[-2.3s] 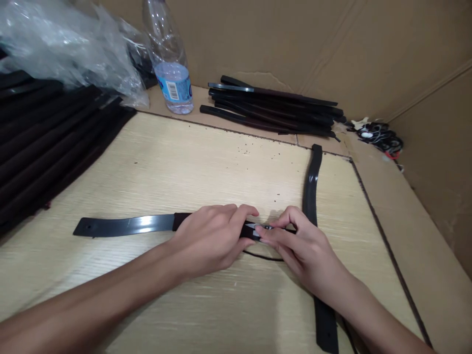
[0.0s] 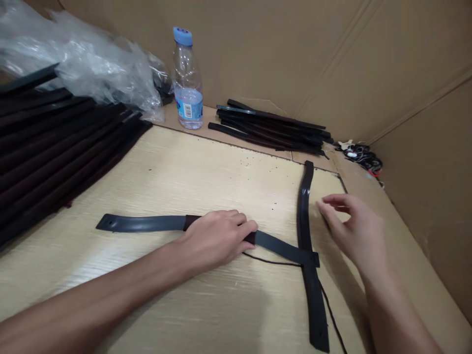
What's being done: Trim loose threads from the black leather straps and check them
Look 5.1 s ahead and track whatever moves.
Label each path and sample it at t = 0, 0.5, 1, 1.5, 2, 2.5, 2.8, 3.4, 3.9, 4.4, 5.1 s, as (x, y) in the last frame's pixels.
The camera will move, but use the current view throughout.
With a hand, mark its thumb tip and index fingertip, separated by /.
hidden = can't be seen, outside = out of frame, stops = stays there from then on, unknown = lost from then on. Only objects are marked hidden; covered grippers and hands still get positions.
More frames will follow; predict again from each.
black strap with brown cord wrapping: (195, 222) (198, 218) (233, 204) (248, 213) (294, 154) (274, 131) (270, 134) (270, 130) (271, 125) (274, 127) hidden
left hand: (253, 245)/(252, 232) (249, 238)/(247, 222) (230, 209)/(233, 197) (236, 205)/(245, 200) (238, 224)/(261, 217) (244, 233)/(257, 218) (244, 231)/(255, 219) (245, 230)/(255, 218) (246, 230)/(254, 217) (242, 220)/(253, 214) unknown
right hand: (313, 208)/(319, 207) (275, 247)/(260, 226) (289, 234)/(277, 212) (280, 231)/(276, 229) (302, 162)/(296, 163) (284, 140)/(286, 136) (280, 148)/(282, 143) (283, 140)/(285, 135) (290, 136)/(292, 132) (297, 147)/(297, 143) outside

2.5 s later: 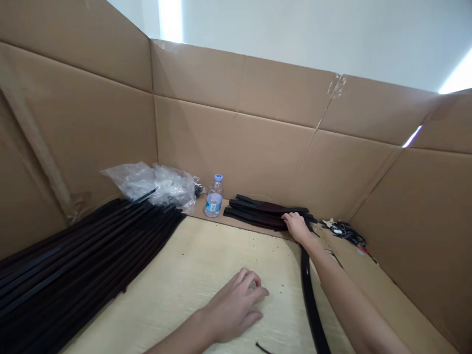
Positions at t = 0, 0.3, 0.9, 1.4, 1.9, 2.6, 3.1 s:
left hand: (260, 321)/(269, 301) (260, 318)/(268, 302) (261, 317)/(268, 302) (262, 317)/(267, 301) (257, 304)/(266, 297) unknown
right hand: (280, 223)/(281, 220) (279, 230)/(279, 225) (279, 223)/(280, 219) (284, 220)/(285, 217) (290, 230)/(290, 227) outside unknown

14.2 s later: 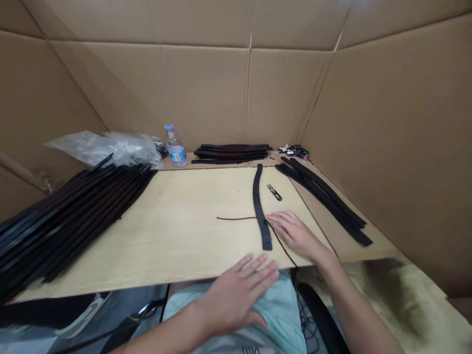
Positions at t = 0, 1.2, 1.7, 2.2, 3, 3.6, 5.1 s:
right hand: (274, 226)/(262, 219) (275, 225)/(271, 221) (277, 223)/(272, 220) (278, 223)/(270, 219) (272, 227)/(267, 221) (275, 227)/(270, 224) outside

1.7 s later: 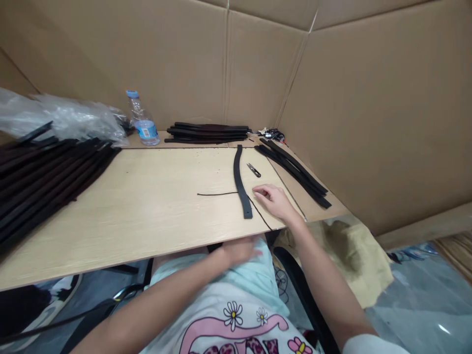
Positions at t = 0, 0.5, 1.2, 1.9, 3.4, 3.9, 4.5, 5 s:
left hand: (269, 268)/(272, 251) (233, 296)/(243, 295) (199, 315)/(211, 285) (165, 279)/(164, 287) unknown
right hand: (257, 194)/(252, 193) (258, 194)/(251, 191) (252, 198)/(248, 194) (255, 197)/(251, 195) outside (180, 300)/(169, 291) (179, 332)/(176, 329) (173, 336)/(174, 337)

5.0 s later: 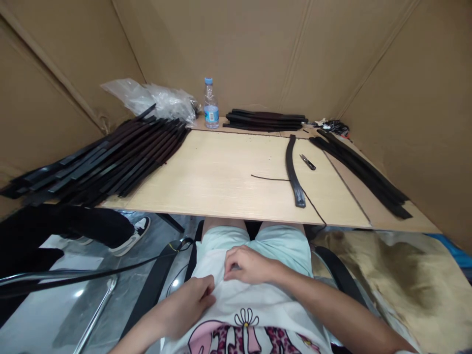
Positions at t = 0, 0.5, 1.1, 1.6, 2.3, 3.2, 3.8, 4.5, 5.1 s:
plain curved black strap: (291, 171) (291, 171) (291, 171) (291, 171) (272, 160) (287, 215) (288, 227) (307, 230) (348, 215)
dark brown cord: (280, 180) (280, 180) (280, 180) (280, 180) (275, 203) (264, 197) (268, 208) (282, 214) (283, 226)
left hand: (214, 295)/(206, 303) (211, 292)/(202, 298) (231, 233)/(232, 245) (265, 208)/(275, 205) (252, 178)/(256, 182) (273, 178)/(274, 181) (269, 204)/(266, 191) (290, 230)/(290, 226) (251, 199)/(257, 204)
right hand: (224, 282)/(225, 282) (247, 218)/(246, 228) (275, 275)/(278, 273) (315, 194)/(300, 189) (274, 160)/(265, 161) (276, 188)/(270, 199) (277, 207)/(275, 220) (303, 198)/(289, 203) (374, 196)/(344, 195)

